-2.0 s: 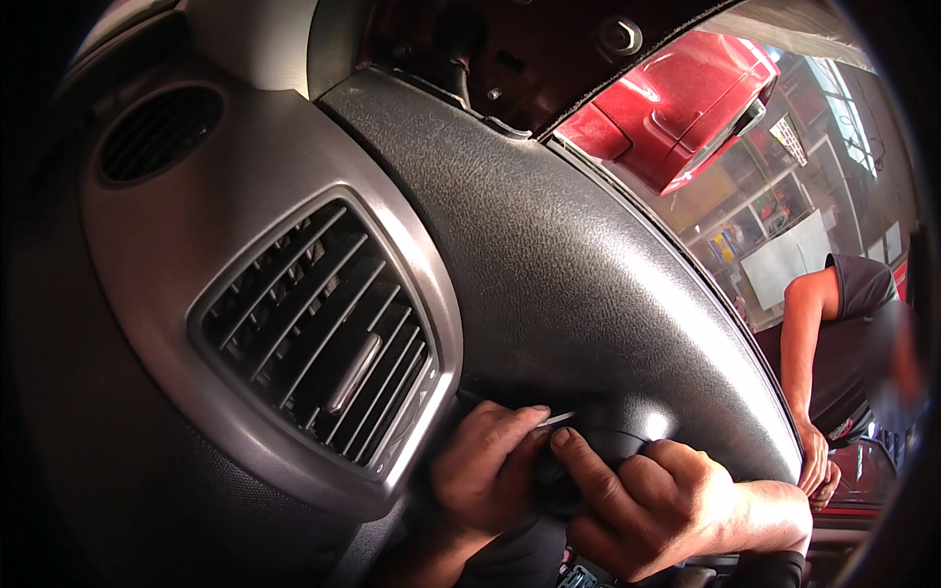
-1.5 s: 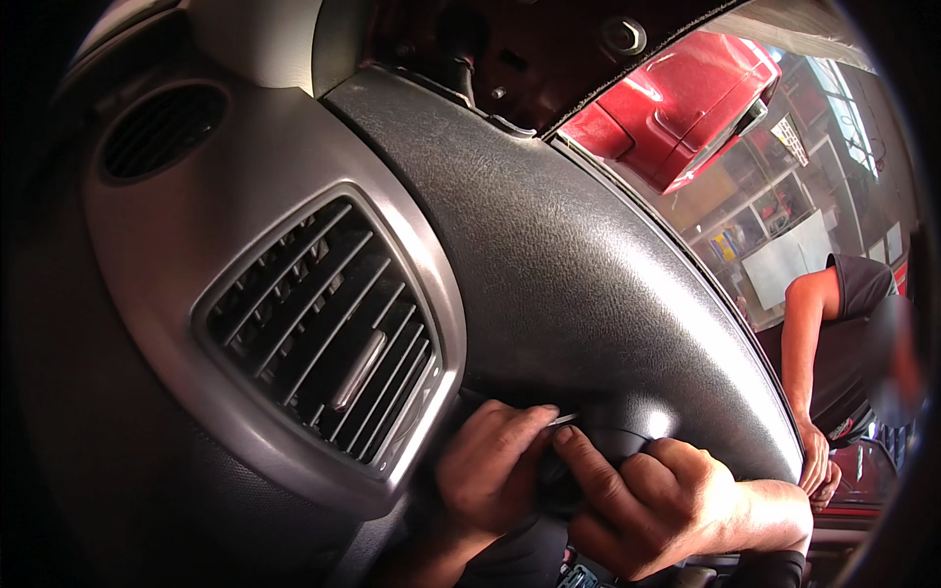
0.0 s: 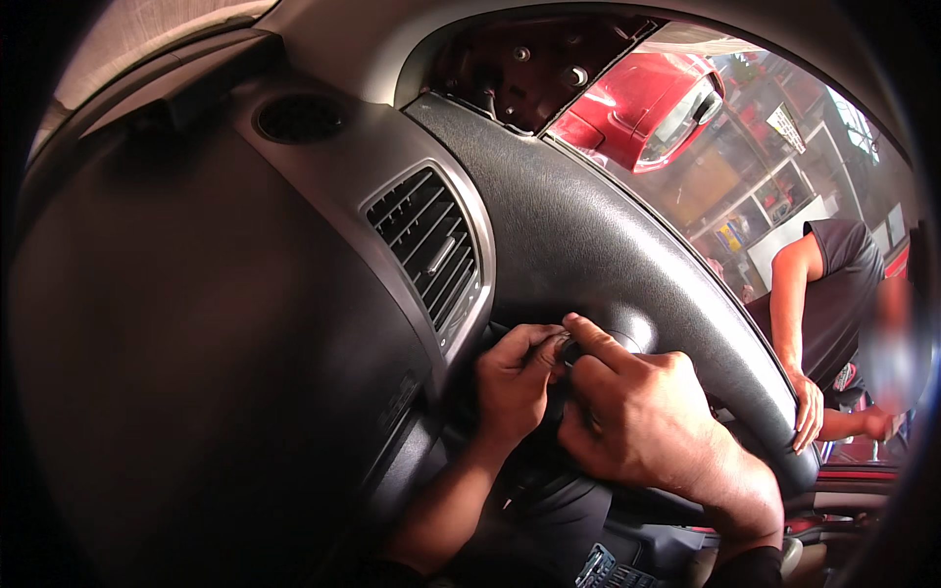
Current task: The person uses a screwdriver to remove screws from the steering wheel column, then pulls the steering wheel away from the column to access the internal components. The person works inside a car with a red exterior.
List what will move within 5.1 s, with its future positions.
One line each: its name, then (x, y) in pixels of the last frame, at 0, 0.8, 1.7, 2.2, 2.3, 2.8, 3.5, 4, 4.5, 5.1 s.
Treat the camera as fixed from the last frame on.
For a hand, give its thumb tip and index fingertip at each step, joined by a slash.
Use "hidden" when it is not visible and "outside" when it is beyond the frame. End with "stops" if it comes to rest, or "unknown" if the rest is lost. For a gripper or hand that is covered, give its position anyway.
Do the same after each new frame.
stubby yellow and orange screwdriver: hidden hidden hidden hidden hidden hidden hidden (554, 392) (528, 358) (531, 353)
left hand: (557, 340)/(564, 335) (559, 339)/(562, 336) (553, 345)/(556, 337) (549, 354)/(561, 341) (547, 357)/(559, 345) (545, 364)/(548, 350) (584, 398)/(579, 380) (559, 420)/(550, 395) (521, 387)/(501, 351) (525, 384)/(503, 347)
right hand: (584, 407)/(596, 388) (588, 383)/(596, 362) (559, 352)/(574, 338) (563, 356)/(568, 351) (564, 360)/(566, 356) (558, 373)/(558, 366) (565, 368)/(569, 353) (560, 357)/(573, 345) (566, 345)/(579, 334) (578, 343)/(590, 333)

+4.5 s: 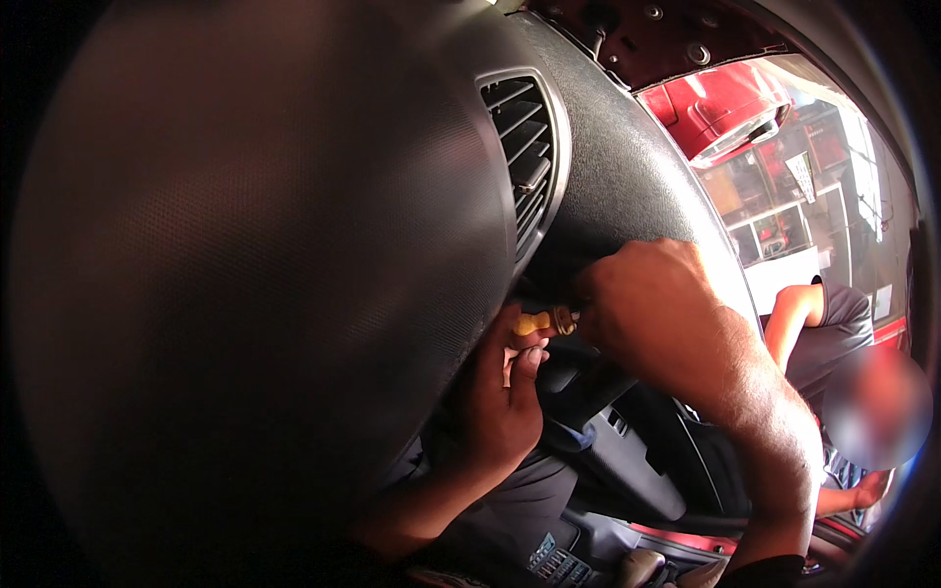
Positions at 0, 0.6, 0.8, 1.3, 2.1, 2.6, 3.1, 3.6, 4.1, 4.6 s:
stubby yellow and orange screwdriver: (547, 322) (554, 317) (552, 316) (560, 317) (534, 316) (550, 322) (550, 321) (553, 310) (553, 301) (556, 302)
left hand: (534, 352)/(519, 309) (542, 350)/(524, 305) (538, 348)/(519, 302) (543, 349)/(521, 297) (542, 346)/(517, 299) (543, 346)/(511, 300) (547, 339)/(552, 316) (549, 325)/(554, 307) (566, 318)/(563, 306) (564, 316)/(565, 305)
right hand: (599, 315)/(612, 307) (612, 316)/(623, 309) (611, 314)/(623, 308) (617, 317)/(629, 313) (613, 325)/(625, 318) (599, 322)/(615, 316) (609, 324)/(619, 318) (602, 326)/(615, 318) (608, 323)/(613, 316) (618, 325)/(617, 312)

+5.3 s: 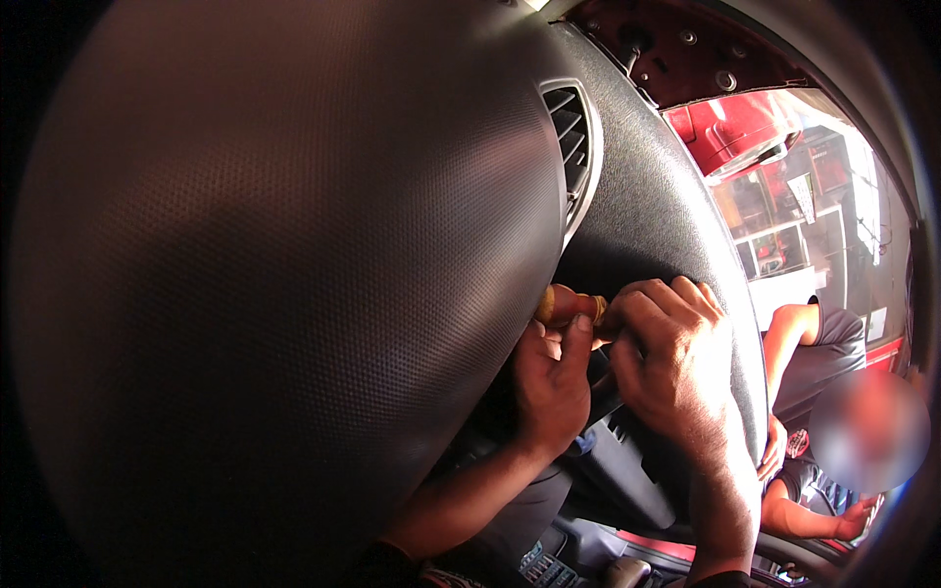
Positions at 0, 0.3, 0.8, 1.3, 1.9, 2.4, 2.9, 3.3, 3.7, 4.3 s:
stubby yellow and orange screwdriver: (572, 307) (572, 314) (572, 314) (573, 313) (566, 308) (571, 306) (572, 313) (588, 306) (591, 310) (595, 311)
left hand: (582, 319)/(582, 305) (589, 320)/(590, 310) (594, 320)/(594, 314) (589, 314)/(596, 319) (570, 300)/(573, 309) (580, 303)/(573, 311) (587, 323)/(570, 320) (593, 306)/(572, 328) (594, 315)/(583, 296) (595, 318)/(589, 298)
right hand: (636, 336)/(630, 324) (636, 338)/(633, 322) (630, 347)/(622, 322) (611, 343)/(620, 311) (604, 333)/(613, 301) (602, 336)/(616, 304) (608, 335)/(614, 293) (613, 349)/(623, 314) (613, 359)/(616, 339) (609, 354)/(612, 346)

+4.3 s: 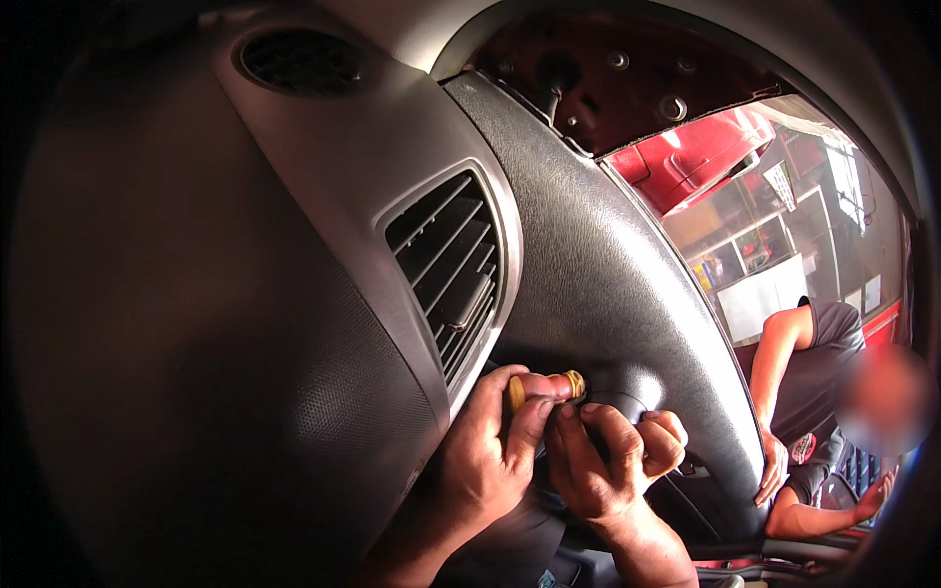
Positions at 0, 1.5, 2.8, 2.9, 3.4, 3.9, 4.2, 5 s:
stubby yellow and orange screwdriver: (545, 388) (527, 389) (517, 389) (515, 387) (517, 386) (538, 386) (536, 383) (518, 385)
left hand: (544, 398)/(540, 373) (523, 412)/(511, 369) (522, 410)/(510, 370) (521, 409)/(507, 369) (521, 405)/(504, 364) (528, 397)/(528, 374) (528, 392)/(530, 377) (520, 398)/(518, 377)
right hand: (570, 424)/(569, 419) (551, 419)/(556, 372) (547, 417)/(557, 374) (544, 420)/(554, 377) (545, 420)/(557, 379) (560, 421)/(590, 409) (557, 423)/(568, 396) (546, 416)/(555, 374)

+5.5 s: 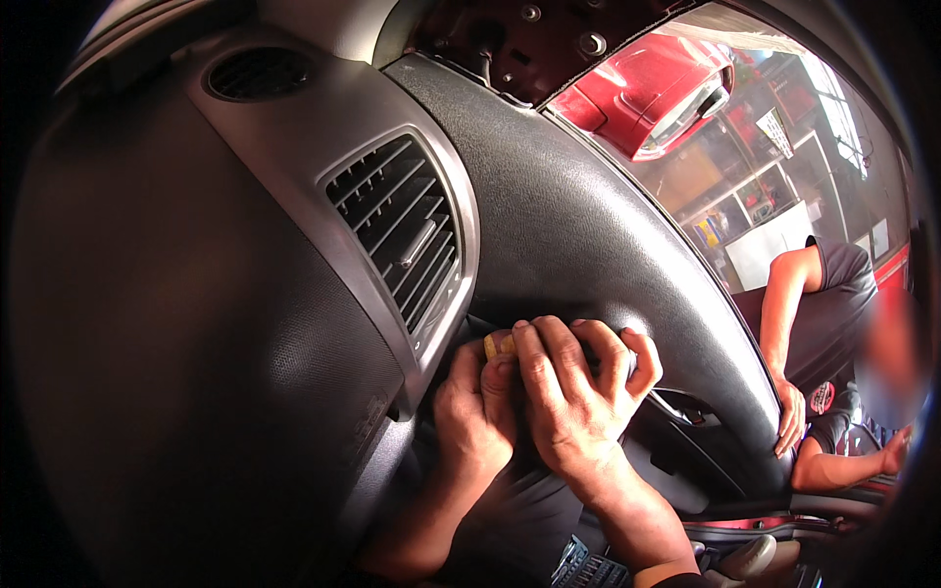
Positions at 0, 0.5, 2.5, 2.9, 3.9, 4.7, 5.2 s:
left hand: (503, 358)/(502, 334) (503, 365)/(499, 335) (505, 375)/(484, 327) (499, 376)/(476, 327) stops

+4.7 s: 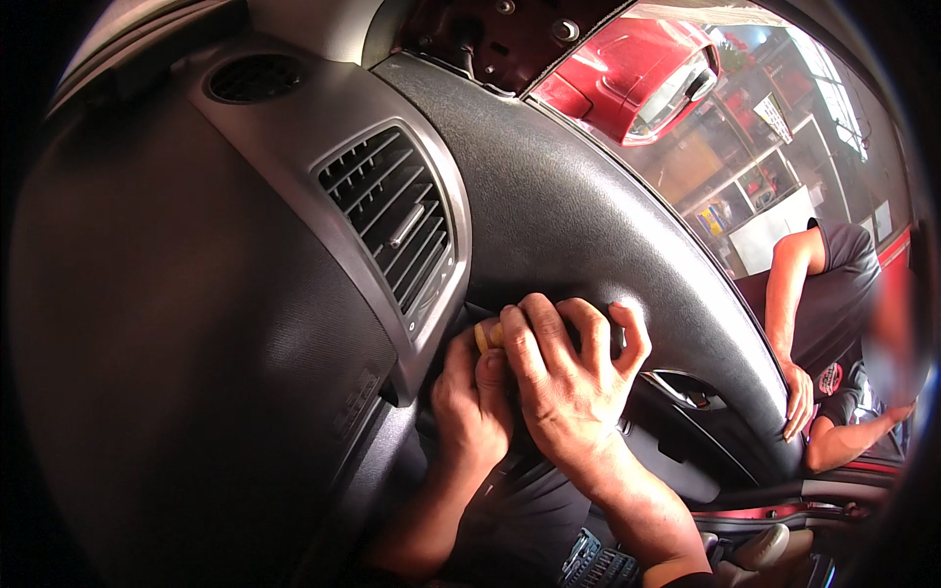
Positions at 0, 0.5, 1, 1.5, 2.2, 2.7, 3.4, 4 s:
stubby yellow and orange screwdriver: (491, 335) (493, 333) (490, 334) (494, 329) (490, 339) (483, 340) (488, 335) (467, 363)
left hand: (499, 353)/(481, 317) (499, 355)/(478, 320) (500, 356)/(478, 322) (497, 349)/(479, 320) (494, 360)/(477, 321) (489, 363)/(475, 324) (496, 354)/(472, 322) (469, 376)/(463, 351)
right hand: (516, 357)/(517, 316) (518, 357)/(520, 307) (516, 354)/(523, 319) (526, 355)/(519, 308) (524, 360)/(519, 311) (518, 353)/(517, 312) (512, 353)/(517, 310) (503, 383)/(498, 337)

